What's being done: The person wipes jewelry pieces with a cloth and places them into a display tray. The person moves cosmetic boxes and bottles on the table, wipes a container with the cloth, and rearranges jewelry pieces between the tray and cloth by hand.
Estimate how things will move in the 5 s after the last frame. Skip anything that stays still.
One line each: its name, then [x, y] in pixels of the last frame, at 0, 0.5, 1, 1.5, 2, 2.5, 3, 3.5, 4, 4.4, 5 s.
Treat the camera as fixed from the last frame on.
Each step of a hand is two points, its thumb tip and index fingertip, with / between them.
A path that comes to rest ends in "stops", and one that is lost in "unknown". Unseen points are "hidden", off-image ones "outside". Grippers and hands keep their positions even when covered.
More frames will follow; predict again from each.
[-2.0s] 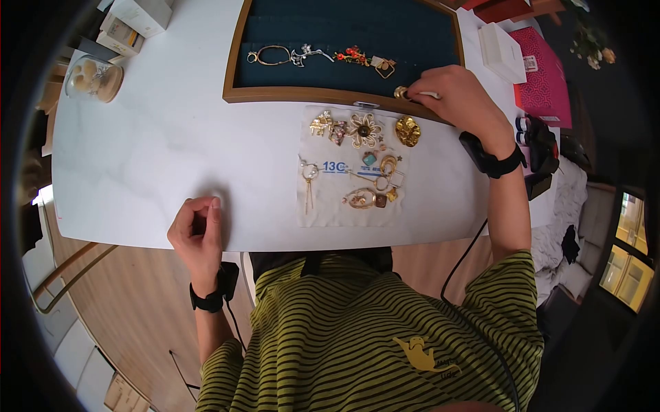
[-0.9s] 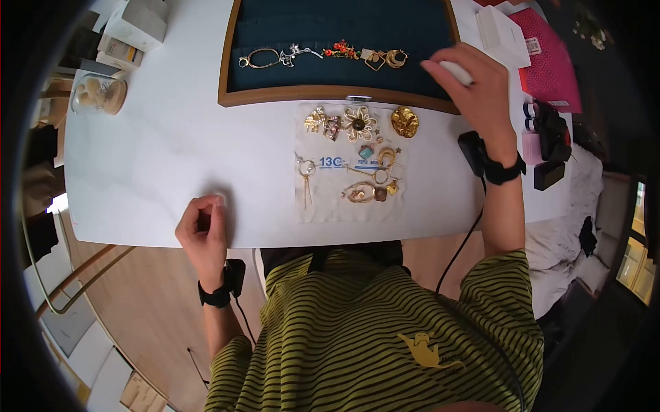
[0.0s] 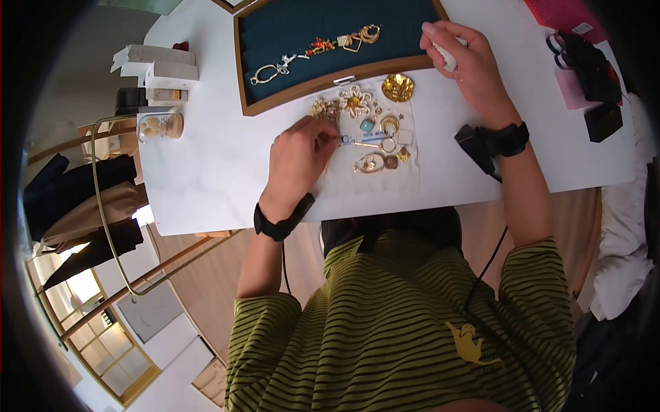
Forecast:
ring earring with two dangling bars: [344, 129] [367, 96] [392, 62] [381, 66] [373, 72] [390, 82] [389, 78] [394, 37] [393, 53] [392, 18] [404, 22]
small white handheld object: [448, 56] [445, 58] [432, 65] [436, 69] [434, 61] [425, 63] [425, 73] [452, 40] [445, 43] [460, 36] [461, 34]
left hand: [333, 144]/[331, 135] [319, 96]/[325, 93] [371, 46]/[378, 41] [361, 56]/[364, 54] [369, 67]/[370, 62] [387, 75]/[388, 69] [386, 67]/[386, 59] [372, 39]/[371, 36] [399, 45]/[400, 37] [387, 17]/[387, 17] [396, 23]/[396, 18]
right hand: [428, 34]/[423, 50] [416, 52]/[407, 53] [401, 74]/[394, 74] [407, 70]/[401, 82] [409, 61]/[396, 56] [407, 72]/[394, 65] [398, 87]/[393, 84] [425, 38]/[419, 39] [422, 41]/[422, 42] [438, 27]/[435, 29] [437, 24]/[433, 22]

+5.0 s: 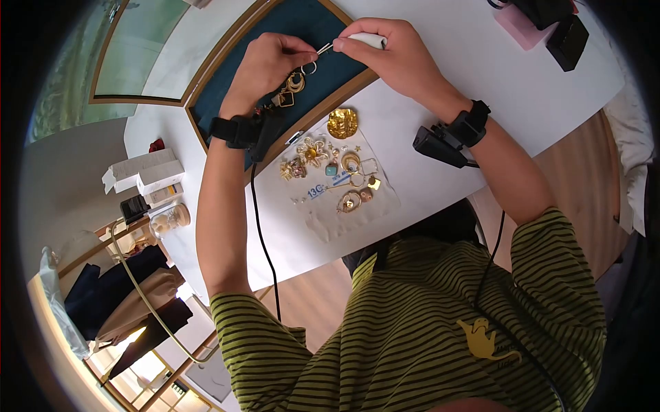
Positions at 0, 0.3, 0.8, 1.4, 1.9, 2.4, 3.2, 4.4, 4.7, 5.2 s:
ring earring with two dangling bars: [317, 55] [319, 58] [319, 57] [318, 70] stops
left hand: [311, 58]/[311, 52] [314, 58]/[313, 52] [313, 58]/[308, 54] [277, 114]/[275, 106] [295, 184]/[287, 162] [279, 187]/[273, 173] [293, 203]/[291, 196] [346, 167]/[341, 160] [342, 169]/[337, 163] [336, 171]/[333, 162]
right hand: [337, 47]/[338, 42] [339, 44]/[338, 37] [339, 43]/[341, 38] [345, 41]/[344, 44] [344, 47]/[343, 50] stops

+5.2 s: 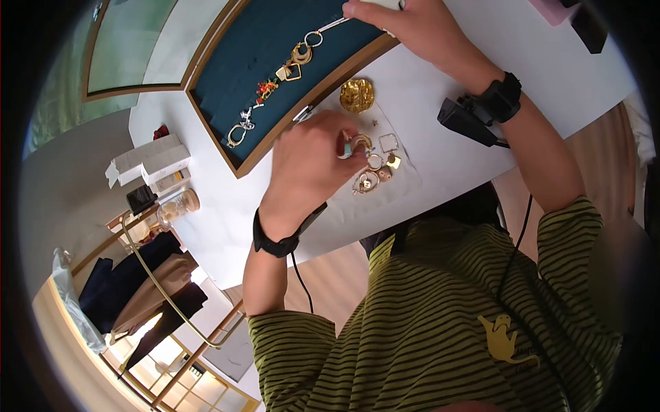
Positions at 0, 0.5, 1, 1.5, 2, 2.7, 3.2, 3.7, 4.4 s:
gold multi-hoop earring: [361, 144] [346, 20] [358, 9] [363, 9] [357, 7] [357, 7] [357, 7] [357, 7] hidden
gold ornate cluster earring: [293, 149] [293, 149] [293, 149] [293, 149] [293, 149] [293, 149] [292, 149] [297, 145] [229, 129]
small white handheld object: [385, 4] outside outside outside outside [342, 40] [306, 102] [286, 143] [216, 126]
left hand: [351, 147]/[348, 137] [339, 23]/[328, 16] [353, 10]/outside [359, 4]/outside [309, 38]/[306, 27] [289, 172]/[276, 185] [262, 215]/[248, 219] [272, 223]/[256, 222] [281, 203]/[266, 211]
right hand: [352, 8]/[354, 15] outside outside outside outside [316, 53]/[315, 56] [289, 149]/[284, 147] [291, 153]/[288, 145] [222, 142]/[227, 135]

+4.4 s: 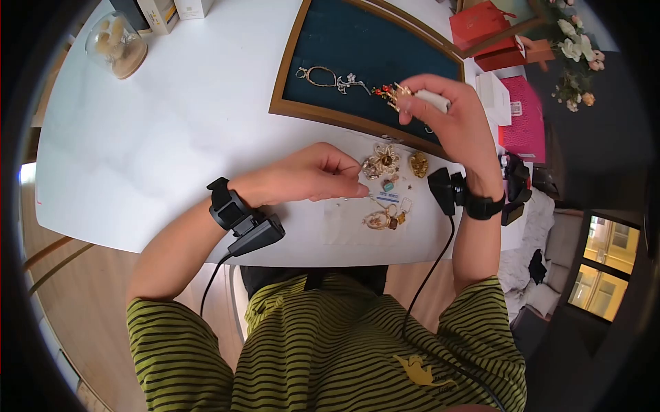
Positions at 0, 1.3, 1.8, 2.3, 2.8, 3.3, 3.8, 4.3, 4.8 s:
gold ornate cluster earring: [398, 97] [313, 43] [308, 54] [314, 39] [320, 38] [306, 53] [311, 32] stops
small white handheld object: [432, 101] [339, 26] [328, 38] [333, 18] [338, 18] [327, 30] [329, 17] [337, 19] [333, 21]
right hand: [402, 101]/[400, 100] [320, 39]/[324, 37] [308, 55]/[319, 54] [315, 36]/[319, 35] [319, 33]/[326, 32] [303, 46]/[322, 46] [308, 33]/[320, 35] [311, 26]/[317, 35] [314, 37]/[313, 30]

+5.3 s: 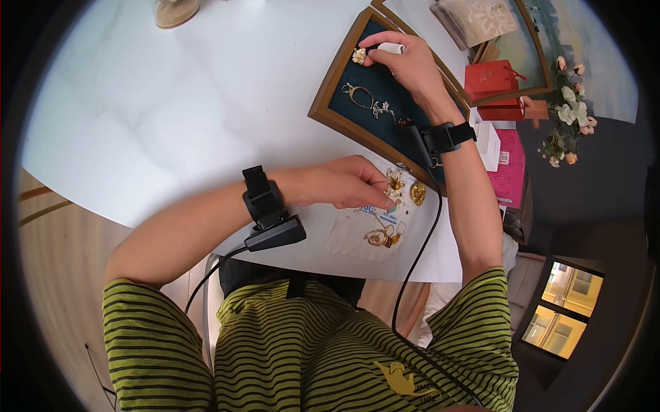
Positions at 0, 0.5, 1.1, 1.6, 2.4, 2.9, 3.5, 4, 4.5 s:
small white handheld object: [391, 48] [388, 49] [387, 57] [385, 54] [482, 127] [438, 231] [436, 233] [434, 255] [430, 254]
right hand: [368, 58]/[362, 49] [363, 53]/[364, 50] [362, 61]/[368, 53] [365, 58]/[368, 54] [462, 118]/[458, 115] [426, 234]/[429, 224] [425, 234]/[421, 229] [426, 250]/[422, 250] [422, 250]/[419, 248]

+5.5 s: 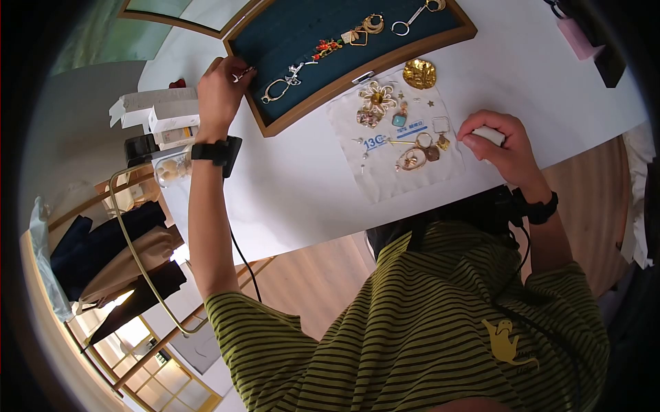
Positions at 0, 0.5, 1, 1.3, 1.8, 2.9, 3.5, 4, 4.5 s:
gold ornate cluster earring: [243, 74] [260, 80] [266, 80] [264, 80] [262, 72] [257, 58] [258, 57] hidden hidden
left hand: [251, 71]/[242, 67] [251, 85]/[248, 70] [254, 88]/[271, 72] [253, 86]/[260, 73] [249, 79]/[247, 74] [246, 65]/[253, 52] [249, 63]/[253, 52] [249, 66]/[256, 53] [254, 77]/[271, 68]

